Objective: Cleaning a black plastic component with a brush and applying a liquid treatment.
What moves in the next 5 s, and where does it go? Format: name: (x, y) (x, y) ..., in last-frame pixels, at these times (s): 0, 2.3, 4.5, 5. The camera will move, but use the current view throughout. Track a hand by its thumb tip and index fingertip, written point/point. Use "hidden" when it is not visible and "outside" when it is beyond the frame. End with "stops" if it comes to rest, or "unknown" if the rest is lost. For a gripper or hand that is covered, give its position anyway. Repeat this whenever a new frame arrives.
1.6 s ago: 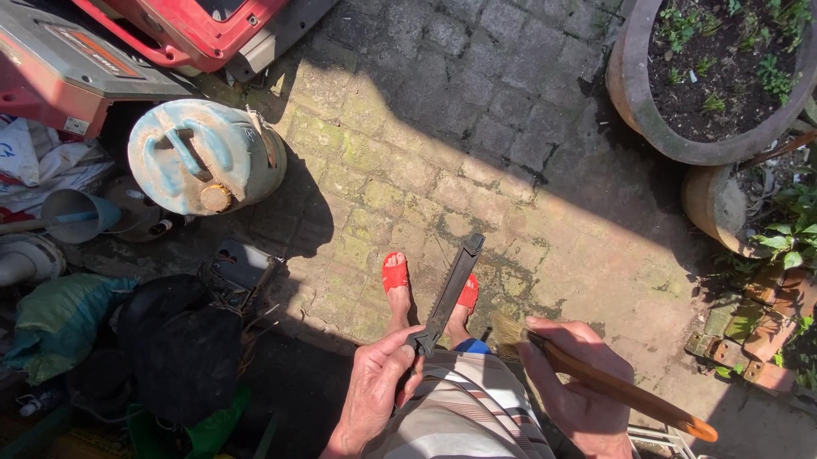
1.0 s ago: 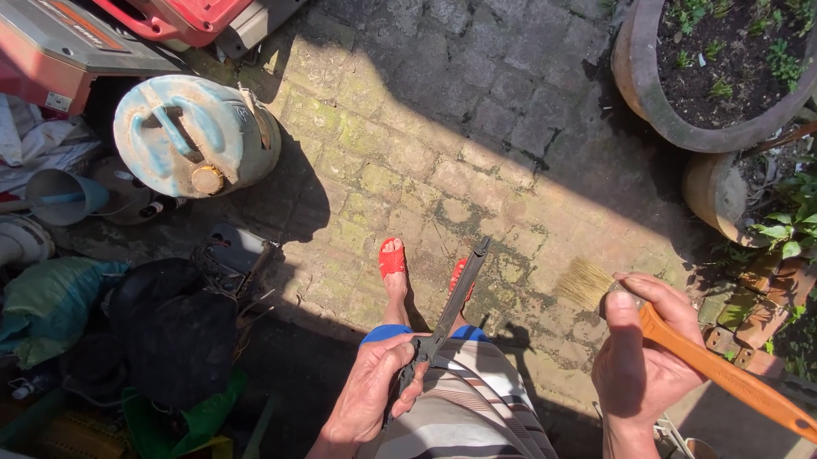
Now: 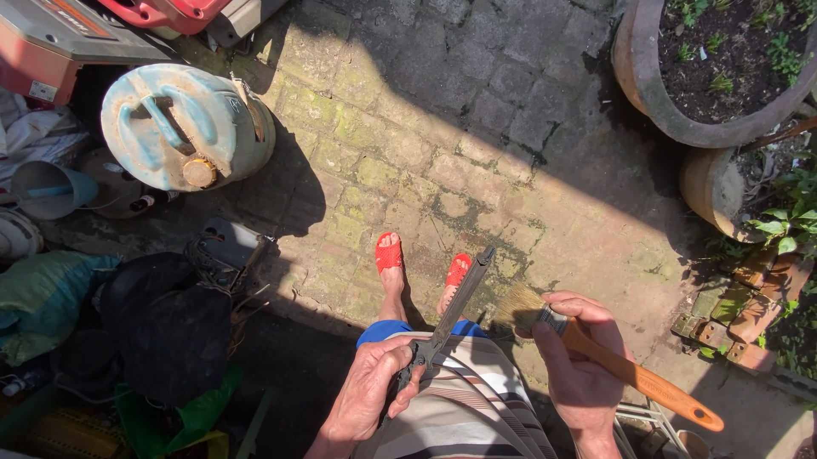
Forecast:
paintbrush with orange wooden handle: (603, 357) outside hidden outside
right hand: (544, 322)/(557, 309) outside outside outside

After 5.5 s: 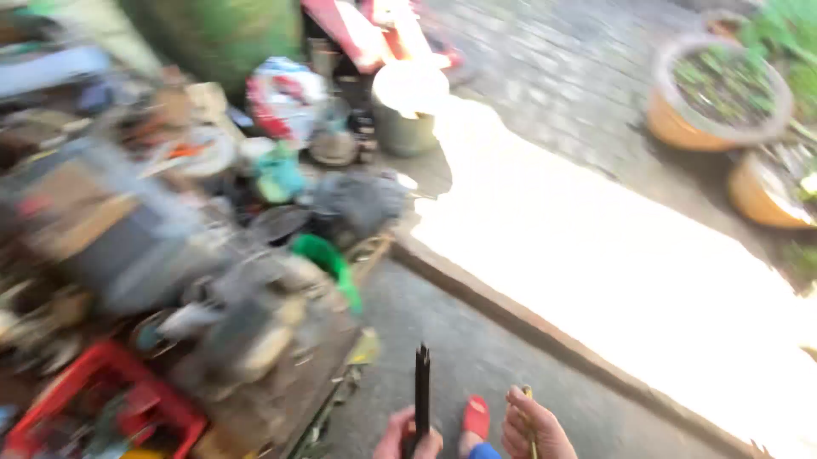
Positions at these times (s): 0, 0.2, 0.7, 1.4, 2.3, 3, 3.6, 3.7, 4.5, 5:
long black plastic component: hidden (543, 294) (637, 156) (672, 55) (668, 42) (658, 41) (663, 36) (660, 38) (664, 35) (661, 42)
slim tool with yellow-green handle: (530, 421) (639, 391) (708, 181) (742, 7) (720, 13) (711, 7) (707, 6) (707, 8) (716, 10) (718, 8)
right hand: (495, 385)/(493, 409) (669, 359)/(630, 365) (682, 179)/(694, 170) (719, 8)/(730, 3) (700, 15)/(707, 13) (692, 10)/(702, 7) (691, 8)/(697, 4) (689, 10)/(698, 8) (697, 11)/(700, 10) (697, 10)/(705, 7)

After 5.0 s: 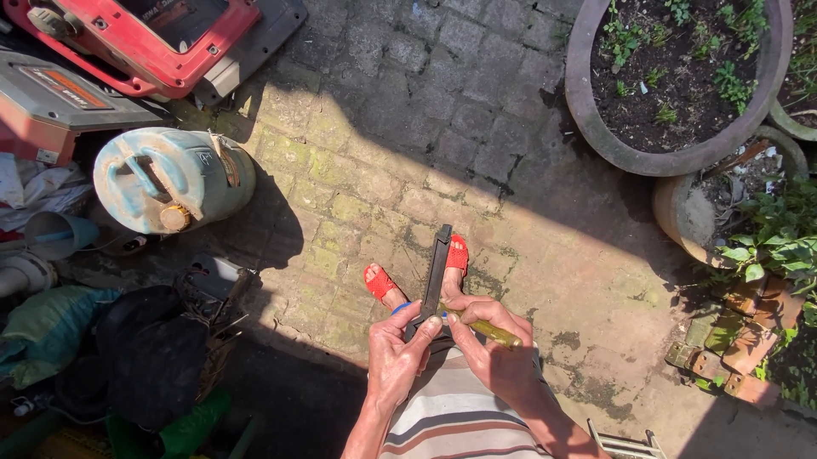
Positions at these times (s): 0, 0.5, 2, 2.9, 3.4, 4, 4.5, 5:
long black plastic component: (433, 287) (429, 282) (432, 284) (417, 277) (427, 281) (430, 282) (439, 284) (438, 282)
slim tool with yellow-green handle: (483, 328) (487, 314) (475, 330) (484, 341) (468, 326) (497, 337) (481, 338) (503, 321)
left hand: (439, 319)/(432, 303) (433, 319)/(425, 300) (437, 318)/(431, 305) (427, 308)/(418, 297) (435, 314)/(425, 296) stops
right hand: (451, 319)/(461, 321) (457, 319)/(472, 312) (446, 323)/(456, 322) (452, 328)/(457, 331) (438, 319)/(444, 316) (460, 324)/(469, 322) (452, 326)/(453, 323) (466, 316)/(478, 308)

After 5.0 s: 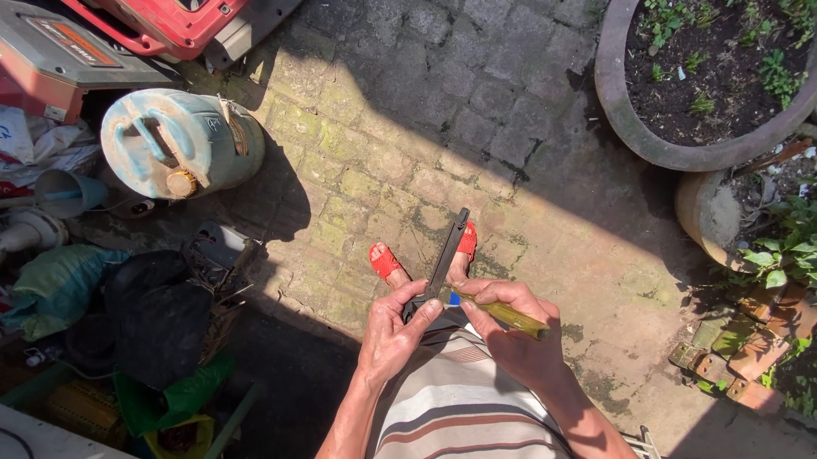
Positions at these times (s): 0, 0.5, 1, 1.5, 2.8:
long black plastic component: (440, 268) (444, 281) (440, 280) (447, 278) (426, 283)
slim tool with yellow-green handle: (504, 314) (472, 301) (501, 306) (481, 309) (521, 271)
left hand: (439, 302)/(436, 283) (435, 315)/(430, 298) (430, 315)/(432, 302) (440, 316)/(432, 301) (433, 317)/(421, 302)
right hand: (467, 306)/(479, 299) (443, 299)/(455, 296) (466, 298)/(486, 295) (450, 303)/(460, 301) (491, 275)/(497, 268)

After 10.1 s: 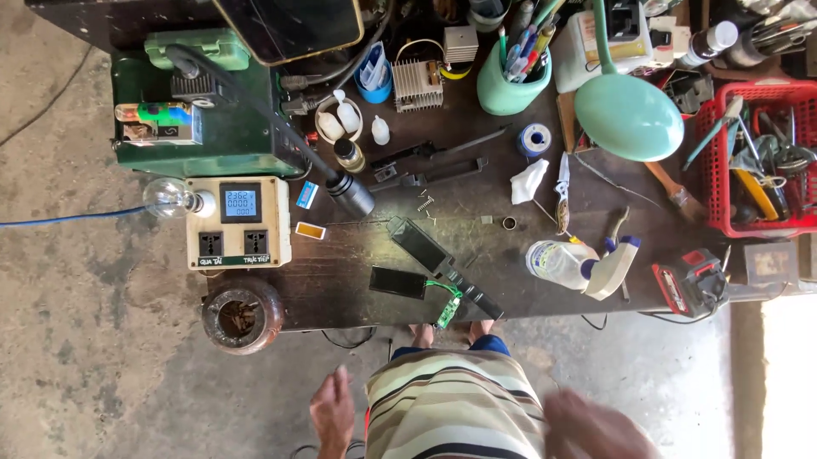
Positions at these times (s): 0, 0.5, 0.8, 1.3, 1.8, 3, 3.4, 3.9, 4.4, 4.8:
clear spray bottle with white and blue trigger: (577, 266) (577, 266) (577, 266) (577, 266) (577, 266) (577, 266) (577, 266) (595, 283) (524, 364) (488, 365)
left hand: (341, 370)/(353, 377) (423, 324)/(406, 282) (416, 320)/(399, 280) (440, 292)/(425, 248) (439, 291)/(425, 247) (413, 323)/(398, 286) (407, 325)/(394, 290) (406, 350)/(408, 343) (455, 335)/(460, 327) (480, 334)/(493, 324)
right hand: (547, 386)/(531, 415) (510, 394)/(510, 396) (503, 394)/(506, 398) (503, 391)/(509, 392) (504, 393)/(507, 396) (548, 353)/(553, 344) (556, 291)/(625, 266) (588, 268)/(602, 250) (514, 353)/(493, 338) (474, 365)/(466, 345)

